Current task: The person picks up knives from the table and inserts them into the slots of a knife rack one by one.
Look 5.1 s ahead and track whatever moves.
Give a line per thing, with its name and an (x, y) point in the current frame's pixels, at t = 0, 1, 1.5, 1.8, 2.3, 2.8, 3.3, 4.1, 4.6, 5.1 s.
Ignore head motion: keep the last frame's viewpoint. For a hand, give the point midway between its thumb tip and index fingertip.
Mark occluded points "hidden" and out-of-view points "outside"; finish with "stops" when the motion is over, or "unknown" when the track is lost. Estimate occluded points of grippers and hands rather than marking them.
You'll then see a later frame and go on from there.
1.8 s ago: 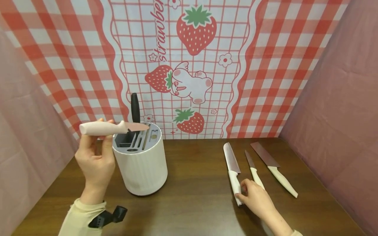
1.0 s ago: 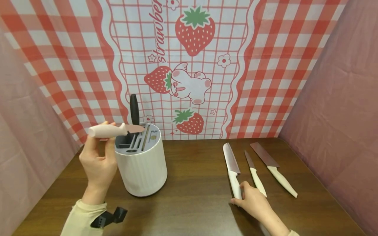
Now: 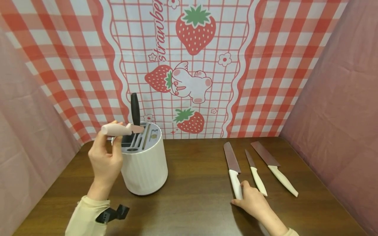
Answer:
small pink knife: (126, 129) (129, 130) (130, 129) (130, 128) (131, 128) (133, 128) (135, 127) (136, 126) (138, 124) (139, 122)
large white-handled santoku knife: (233, 171) (237, 168) (239, 165) (240, 163) (241, 160) (241, 158) (240, 156) stops
left hand: (123, 128) (128, 128) (128, 127) (128, 126) (131, 126) (133, 126) (134, 126) (137, 123) (139, 120) (141, 120)
right hand: (240, 193) (248, 189) (254, 183) (257, 179) (258, 172) (259, 167) (256, 164) (254, 159) (252, 157) (253, 155)

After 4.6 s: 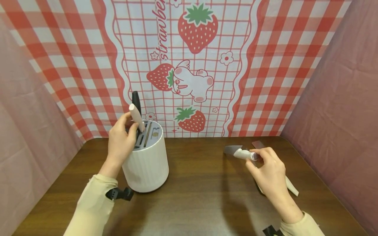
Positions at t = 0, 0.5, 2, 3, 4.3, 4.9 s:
small pink knife: (139, 122) (141, 120) (145, 117) stops
large white-handled santoku knife: (239, 153) (239, 152) (237, 150) (236, 147) (233, 150) (227, 157)
left hand: (140, 118) (142, 118) (147, 119) (152, 124) (171, 132) (184, 136)
right hand: (253, 156) (254, 154) (248, 148) (247, 138) (242, 127) (238, 124)

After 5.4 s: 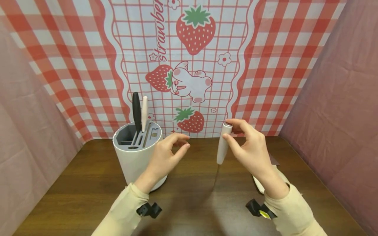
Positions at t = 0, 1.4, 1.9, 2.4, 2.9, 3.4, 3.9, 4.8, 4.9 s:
large white-handled santoku knife: (220, 161) (208, 167) (206, 172) (205, 174) (204, 175) (199, 173) (194, 173) (175, 160) (175, 160)
left hand: (193, 142) (214, 151) (214, 154) (213, 156) (211, 157) (204, 153) (197, 153) (174, 144) (173, 143)
right hand: (228, 129) (214, 136) (215, 139) (219, 137) (226, 140) (232, 145) (240, 152) (245, 170) (246, 170)

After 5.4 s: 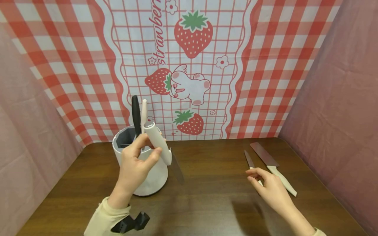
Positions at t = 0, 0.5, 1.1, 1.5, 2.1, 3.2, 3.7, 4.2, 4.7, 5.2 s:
large white-handled santoku knife: (167, 157) (159, 152) (151, 148) (146, 146) (136, 142) (113, 136) (104, 136) (102, 138) (105, 139) (110, 135)
left hand: (165, 142) (155, 139) (143, 136) (137, 135) (128, 132) (99, 131) (91, 131) (91, 136) (97, 136) (100, 127)
right hand: (249, 174) (251, 176) (255, 175) (258, 178) (261, 180) (261, 191) (263, 191) (264, 191) (264, 191) (266, 187)

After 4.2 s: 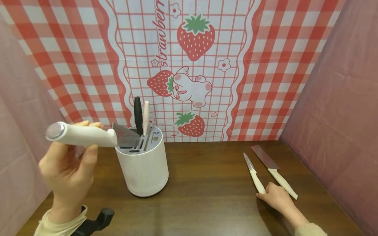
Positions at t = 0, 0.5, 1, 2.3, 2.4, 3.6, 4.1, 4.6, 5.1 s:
large white-handled santoku knife: (106, 138) (110, 139) (114, 135) (130, 138) (131, 138) (134, 134) stops
small cream-handled paring knife: (253, 172) (252, 173) (252, 170) (249, 171) (249, 171) (244, 172) (241, 172) (244, 172) (246, 170)
left hand: (95, 135) (101, 135) (104, 127) (126, 128) (127, 129) (136, 128) stops
right hand: (265, 194) (265, 193) (267, 189) (273, 180) (272, 180) (249, 188) (251, 188) (255, 186) (259, 184)

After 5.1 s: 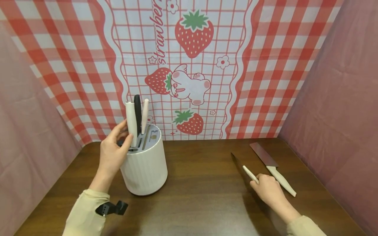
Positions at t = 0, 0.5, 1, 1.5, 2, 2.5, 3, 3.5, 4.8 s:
small cream-handled paring knife: (245, 168) (246, 165) (245, 162) (243, 160) (246, 162) (236, 165) (229, 167) (217, 170) (201, 168)
left hand: (134, 127) (124, 125) (123, 128) (128, 131) (135, 135) (157, 140) (176, 146) (193, 154) (208, 163)
right hand: (258, 182) (261, 173) (260, 165) (259, 159) (258, 153) (250, 151) (243, 150) (229, 151) (209, 156)

